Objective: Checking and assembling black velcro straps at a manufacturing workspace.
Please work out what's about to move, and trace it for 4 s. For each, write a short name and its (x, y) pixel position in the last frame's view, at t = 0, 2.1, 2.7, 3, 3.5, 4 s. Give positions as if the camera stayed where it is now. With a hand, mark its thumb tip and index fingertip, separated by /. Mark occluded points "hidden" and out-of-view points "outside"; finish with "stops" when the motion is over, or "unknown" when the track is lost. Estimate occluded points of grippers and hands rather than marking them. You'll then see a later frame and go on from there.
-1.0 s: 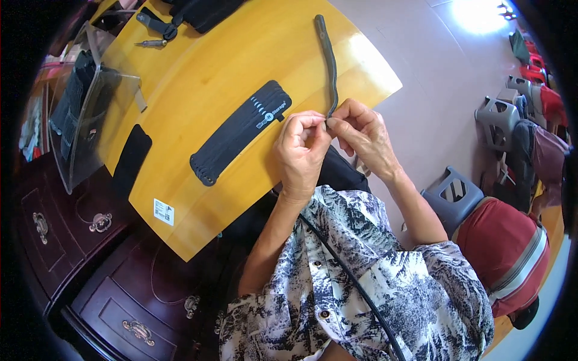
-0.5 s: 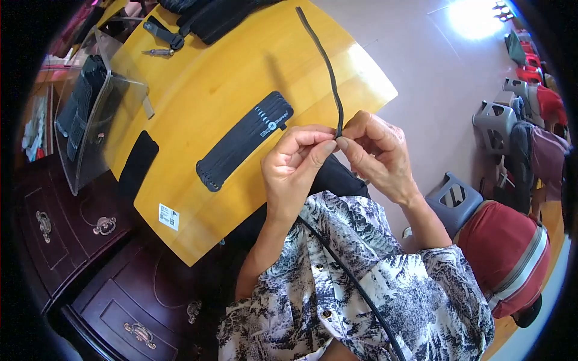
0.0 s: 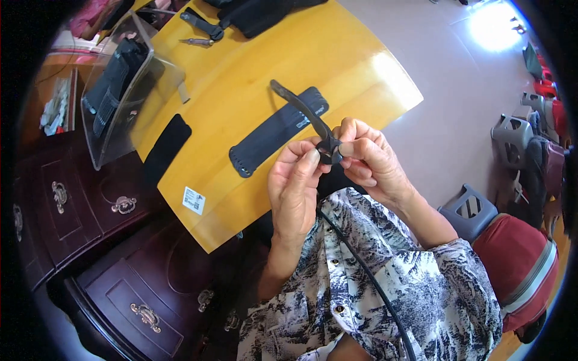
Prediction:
black velcro strap: (305, 110) (218, 103) (207, 111) (203, 115) stops
black velcro strap: (305, 110) (412, 59) (320, 69) (312, 64) (289, 84) (291, 99)
black velcro strap: (305, 110) (412, 59) (320, 69) (312, 64) (289, 84) (291, 99)
left hand: (310, 155)/(313, 148) (200, 139)/(207, 152) (196, 152)/(191, 165) (262, 133)/(259, 126) (317, 132)/(317, 118) (299, 155)/(296, 143)
right hand: (344, 148)/(348, 151) (474, 32)/(454, 23) (401, 55)/(392, 58) (362, 82)/(366, 84) (331, 125)/(336, 119) (312, 153)/(314, 139)

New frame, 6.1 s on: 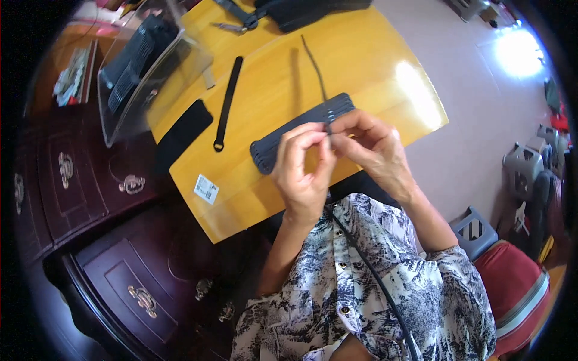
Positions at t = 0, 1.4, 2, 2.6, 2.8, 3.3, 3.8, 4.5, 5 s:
black velcro strap: (321, 83) (405, 85) (417, 100) (423, 83) (421, 84) (410, 97) (400, 113) (395, 127) (393, 104)
black velcro strap: (321, 83) (405, 85) (417, 100) (423, 83) (421, 84) (410, 97) (400, 113) (395, 127) (393, 104)
left hand: (327, 140)/(320, 134) (407, 155)/(397, 148) (413, 159)/(407, 154) (419, 168)/(410, 157) (417, 171)/(407, 159) (411, 157)/(404, 150) (395, 143)/(395, 149) (409, 157)/(391, 160) (376, 126)/(376, 145)
right hand: (337, 137)/(333, 135) (428, 144)/(427, 148) (439, 159)/(439, 162) (432, 155)/(437, 169) (432, 153)/(437, 166) (423, 150)/(432, 162) (406, 153)/(417, 170) (415, 155)/(420, 178) (368, 183)/(401, 136)

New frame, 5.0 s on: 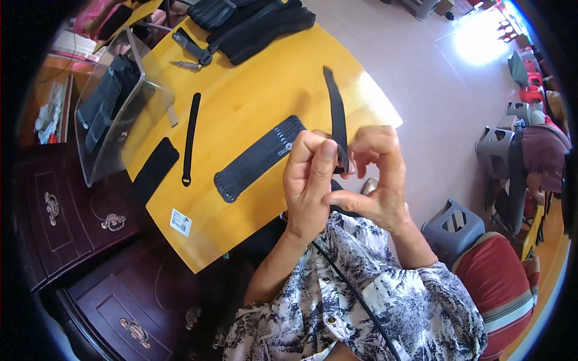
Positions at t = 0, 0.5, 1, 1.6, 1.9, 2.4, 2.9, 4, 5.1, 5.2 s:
black velcro strap: (338, 117) (324, 103) (359, 58) (253, 100) (239, 101) (233, 113) (244, 92) (221, 127) stops
black velcro strap: (338, 117) (340, 104) (392, 28) (409, 18) (441, 73) (372, 139) hidden (337, 205) (298, 214) (299, 214)
left hand: (322, 142)/(327, 160) (387, 138)/(377, 147) (325, 100)/(311, 115) (233, 129)/(230, 149) (227, 142)/(221, 163) (223, 150)/(209, 159) (267, 128)/(249, 103) (242, 208)/(233, 194) (258, 213)/(242, 191) (257, 212)/(241, 190)
right hand: (325, 199)/(351, 147) (411, 92)/(381, 90) outside (434, 8)/(428, 11) (475, 46)/(465, 46) (363, 84)/(355, 98) (293, 68)/(266, 55) (320, 192)/(324, 182) (293, 228)/(291, 212) (293, 228)/(292, 212)

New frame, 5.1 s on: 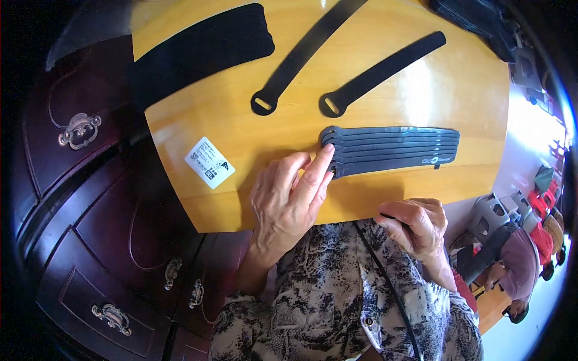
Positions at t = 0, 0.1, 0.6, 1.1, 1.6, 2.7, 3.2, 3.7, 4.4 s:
black velcro strap: (390, 217) (391, 217) (390, 215) (389, 222) (372, 226) (380, 176) (379, 172) (380, 169) (380, 167)
left hand: (327, 176)/(331, 146) (328, 176)/(332, 145) (325, 173)/(325, 140) (317, 171)/(318, 145) (329, 194)/(323, 184) (301, 168)/(295, 158) (306, 167)/(300, 163) (308, 164)/(300, 168) (309, 162)/(302, 168)
right hand: (373, 224)/(385, 210) (373, 224)/(386, 210) (374, 223)/(386, 209) (377, 189)/(360, 182) (360, 217)/(355, 191) (430, 166)/(426, 165) (442, 159)/(441, 161) stops

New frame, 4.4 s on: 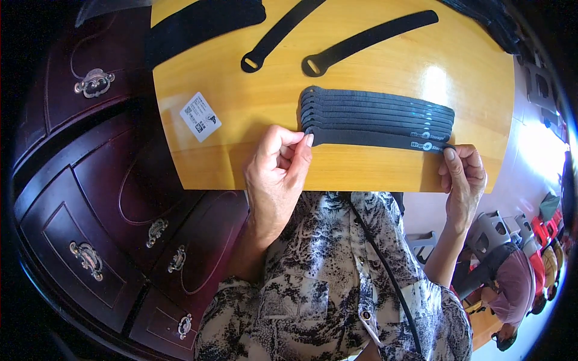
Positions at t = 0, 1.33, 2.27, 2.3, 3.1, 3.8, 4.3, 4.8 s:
black velcro strap: (370, 38) (370, 38) (370, 38) (370, 38) (370, 38) (374, 47) (372, 151) (376, 138)
black velcro strap: (379, 139) (378, 140) (379, 134) (377, 132) (377, 124) stops
left hand: (309, 139)/(302, 143) (302, 139)/(291, 144) (305, 129)/(290, 130) (308, 129)/(293, 129) (334, 117)/(329, 114) (313, 60)/(310, 61) (310, 145)/(315, 135) (309, 132)/(300, 125)
right hand: (449, 149)/(449, 154) (439, 145)/(442, 151) (437, 135)/(447, 138) (437, 134)/(447, 139) (412, 115)/(423, 122) (396, 51)/(399, 41) (423, 169)/(427, 165) (443, 152)/(441, 152)

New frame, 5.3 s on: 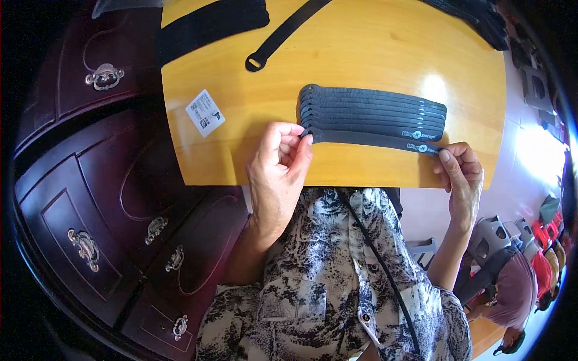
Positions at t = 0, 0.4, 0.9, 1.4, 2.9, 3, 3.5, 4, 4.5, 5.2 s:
black velcro strap: (290, 26) (290, 26) (290, 26) (290, 26) (290, 26) (290, 26) (290, 26) (311, 27) (350, 165) (373, 139)
black velcro strap: (374, 140) (373, 141) (374, 141) (380, 140) (382, 131) stops
left hand: (309, 138)/(300, 132) (309, 141)/(300, 134) (309, 139)/(296, 129) (301, 139)/(290, 128) (333, 128)/(331, 124) (353, 125)/(349, 123) (284, 82)/(272, 69) (274, 66)/(270, 57) (306, 155)/(306, 142) (307, 132)/(299, 125)
right hand: (445, 150)/(442, 154) (445, 150)/(443, 155) (444, 150)/(444, 153) (434, 149)/(437, 151) (408, 132)/(418, 140) (391, 121)/(405, 131) (373, 83)/(387, 73) (318, 31)/(318, 19) (379, 171)/(389, 162) (432, 147)/(429, 148)

